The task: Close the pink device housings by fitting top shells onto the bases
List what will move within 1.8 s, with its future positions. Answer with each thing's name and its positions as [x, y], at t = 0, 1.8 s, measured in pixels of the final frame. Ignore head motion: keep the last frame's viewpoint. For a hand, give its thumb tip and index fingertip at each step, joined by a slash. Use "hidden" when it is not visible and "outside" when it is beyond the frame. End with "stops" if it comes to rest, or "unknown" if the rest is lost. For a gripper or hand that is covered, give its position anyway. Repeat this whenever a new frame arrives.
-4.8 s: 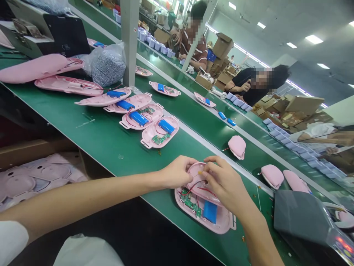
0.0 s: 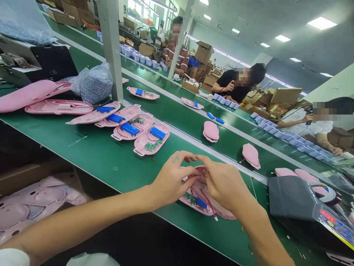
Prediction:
pink top shell: [213, 192] [203, 180]
left hand: [196, 173]/[199, 178] [198, 176]/[196, 169]
right hand: [206, 170]/[195, 161] [332, 244]/[316, 247]

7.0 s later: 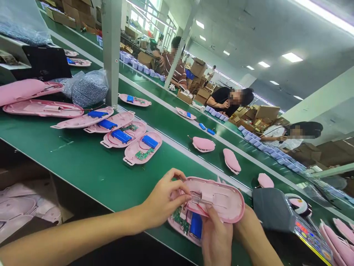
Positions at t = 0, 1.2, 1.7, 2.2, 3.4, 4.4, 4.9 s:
pink base with battery and circuit board: [189, 224] [189, 224] [189, 224] [189, 224] [189, 224] [198, 228] [206, 178]
pink top shell: [213, 199] [198, 203] [206, 203] hidden [183, 192] [204, 219] [210, 169]
left hand: [189, 195]/[188, 199] [191, 195]/[183, 182] [198, 196]/[189, 192] unknown

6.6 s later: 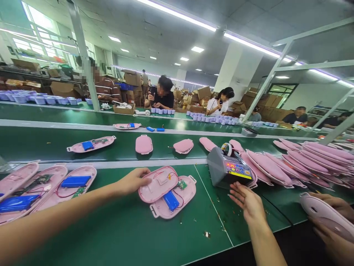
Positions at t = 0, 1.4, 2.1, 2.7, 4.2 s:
pink base with battery and circuit board: [174, 199] hidden outside outside outside
pink top shell: [158, 184] [190, 204] [174, 200] [170, 198] [160, 197]
right hand: [235, 184]/[235, 185] [193, 198]/[199, 185] [169, 209]/[179, 195] [151, 212]/[169, 193] [138, 214]/[154, 192]

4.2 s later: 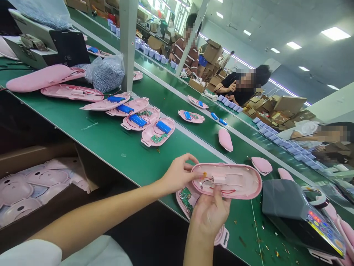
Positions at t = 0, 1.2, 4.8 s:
pink top shell: [226, 181] [211, 180] [199, 113]
pink base with battery and circuit board: [191, 117] [191, 117] [219, 207]
left hand: [207, 176]/[198, 168] [200, 173]/[202, 170] [222, 193]/[213, 184]
right hand: [217, 182]/[228, 175] [210, 169]/[214, 158] unknown

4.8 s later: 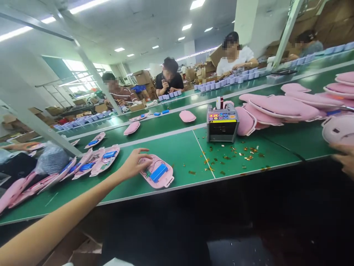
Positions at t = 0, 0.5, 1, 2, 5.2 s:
pink base with battery and circuit board: [156, 171] [154, 170] [145, 172] [137, 171] [137, 171]
pink top shell: hidden hidden hidden [135, 161] [148, 160]
left hand: [151, 161]/[152, 161] [149, 157]/[151, 154] [138, 159]/[142, 161] [126, 161]/[131, 160] [139, 159]/[144, 155]

